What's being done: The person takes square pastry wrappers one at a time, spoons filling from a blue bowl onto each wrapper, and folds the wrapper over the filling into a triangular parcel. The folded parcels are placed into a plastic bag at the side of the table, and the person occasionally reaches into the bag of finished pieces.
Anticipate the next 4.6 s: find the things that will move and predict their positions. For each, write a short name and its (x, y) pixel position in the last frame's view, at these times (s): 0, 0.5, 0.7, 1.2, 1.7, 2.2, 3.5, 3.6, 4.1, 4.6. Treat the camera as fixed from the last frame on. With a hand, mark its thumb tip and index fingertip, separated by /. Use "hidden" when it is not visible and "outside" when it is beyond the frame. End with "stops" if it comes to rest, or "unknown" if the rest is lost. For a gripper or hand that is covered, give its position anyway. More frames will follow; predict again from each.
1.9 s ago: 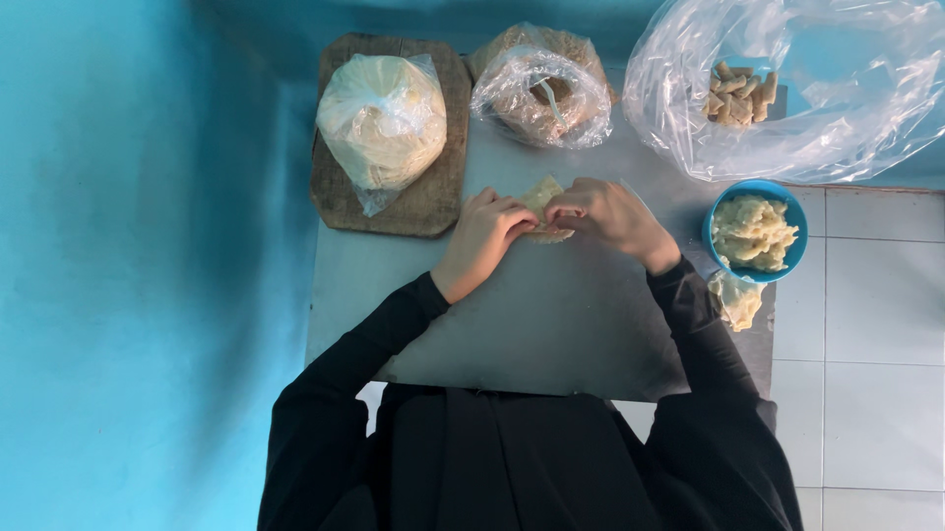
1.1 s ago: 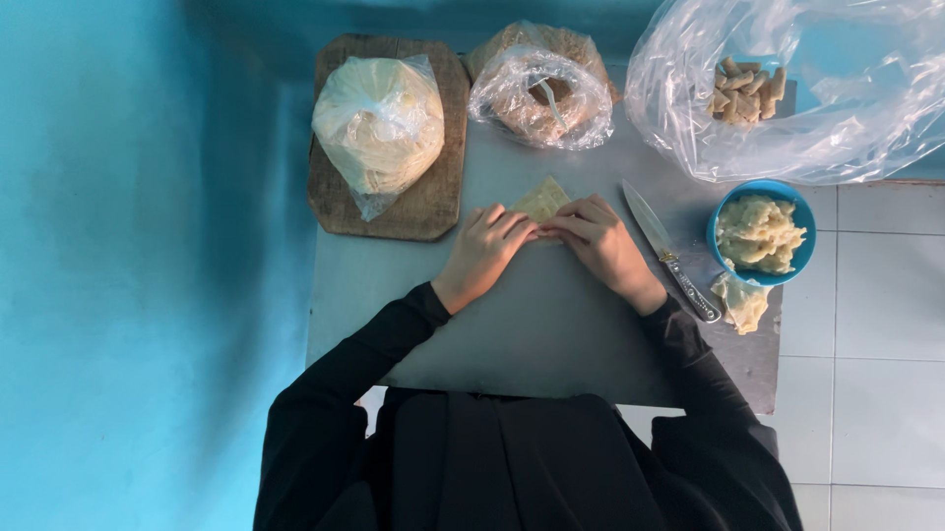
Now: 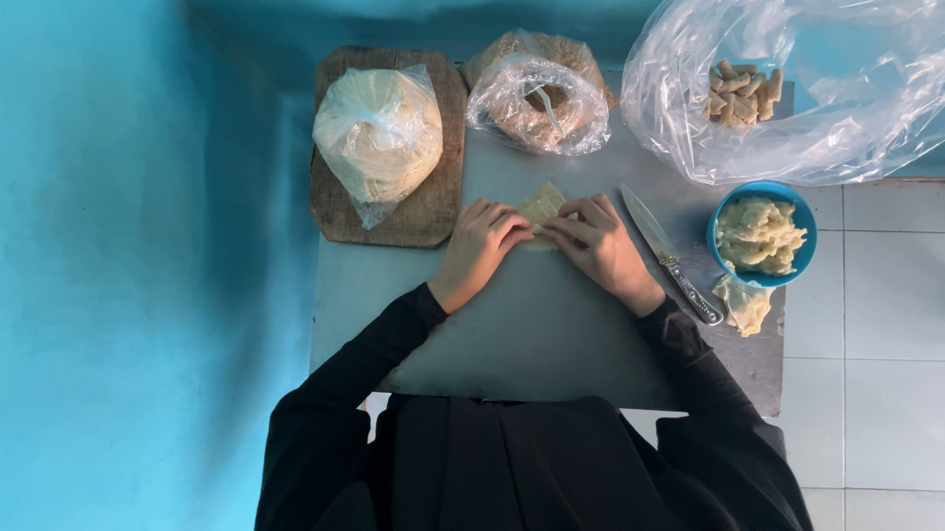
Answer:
pale yellow pastry wrapper: (542, 211) (542, 210) (546, 208) (546, 209) (545, 205) (544, 202) (549, 180) (554, 183) (666, 182) (742, 97)
left hand: (529, 237)/(524, 224) (527, 233)/(525, 222) (534, 239)/(533, 210) (535, 228)/(531, 215) (536, 224)/(532, 212) (534, 220)/(532, 208) (508, 246)/(508, 217) (508, 248)/(506, 223) (500, 244)/(498, 230) (498, 249)/(512, 230)
right hand: (551, 236)/(550, 224) (548, 231)/(547, 216) (551, 230)/(548, 216) (553, 234)/(551, 215) (550, 226)/(548, 209) (556, 218)/(547, 202) (556, 186)/(558, 169) (559, 190)/(561, 174) (673, 189)/(676, 170) (702, 120)/(726, 100)

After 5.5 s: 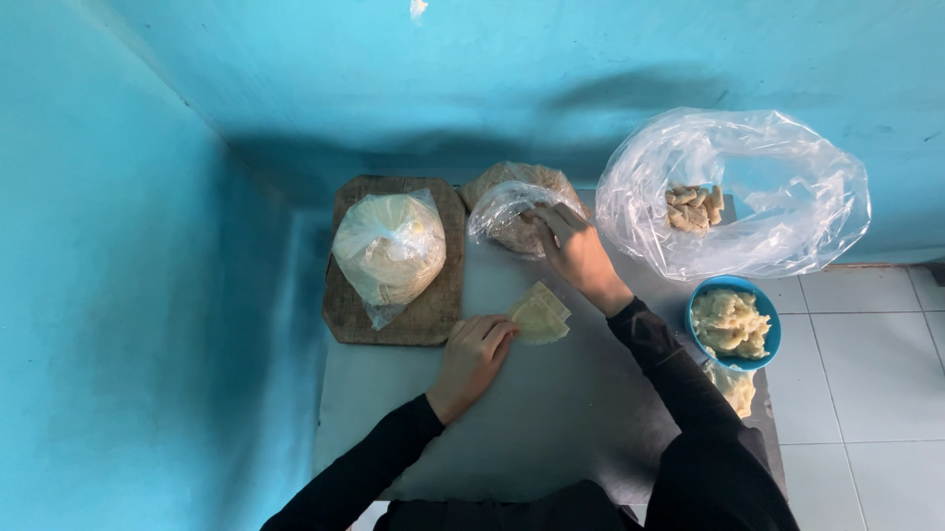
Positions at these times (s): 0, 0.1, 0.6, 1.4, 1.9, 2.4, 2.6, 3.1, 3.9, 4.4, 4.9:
small translucent plastic spoon: (531, 218) (531, 218) (537, 219) (556, 219) (574, 248) (570, 318) (568, 316) (555, 312) (554, 319) (553, 325) (570, 316)
left hand: (511, 339)/(512, 331) (510, 339)/(512, 330) (506, 342)/(512, 330) (498, 343)/(509, 330) (507, 336)/(508, 325) (513, 326)/(508, 320) stops
right hand: (539, 225)/(529, 210) (538, 226)/(529, 212) (549, 218)/(541, 208) (573, 220)/(562, 211) (611, 259)/(592, 247) (607, 313)/(580, 311) (603, 311)/(577, 308) (587, 321)/(569, 317) (587, 339)/(573, 330) (582, 355)/(568, 339) (594, 338)/(582, 325)

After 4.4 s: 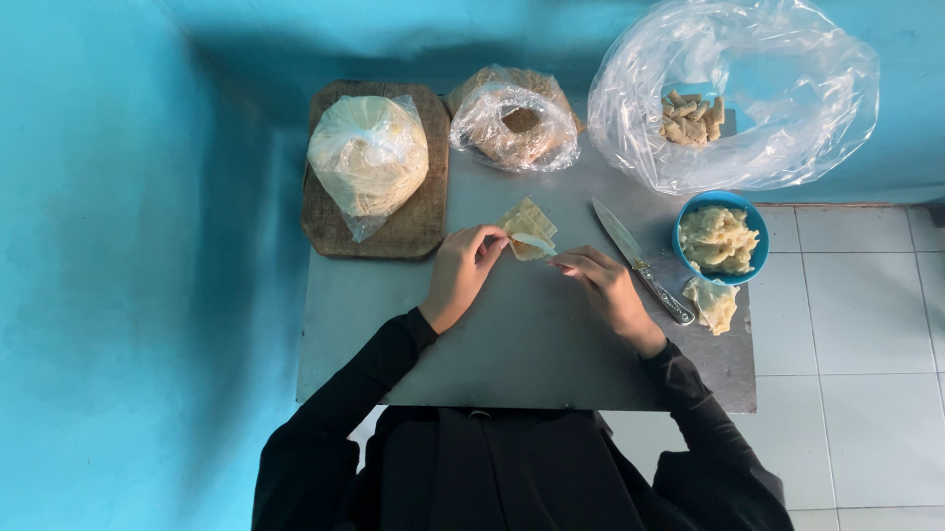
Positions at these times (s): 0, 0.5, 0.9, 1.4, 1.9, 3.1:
small translucent plastic spoon: (539, 245) (557, 235) (562, 245) (557, 244) (560, 153) (531, 133)
right hand: (567, 274)/(554, 259) (580, 258)/(569, 245) (604, 238)/(580, 239) (601, 236)/(578, 238) (606, 158)/(577, 159) (549, 254)/(555, 245)

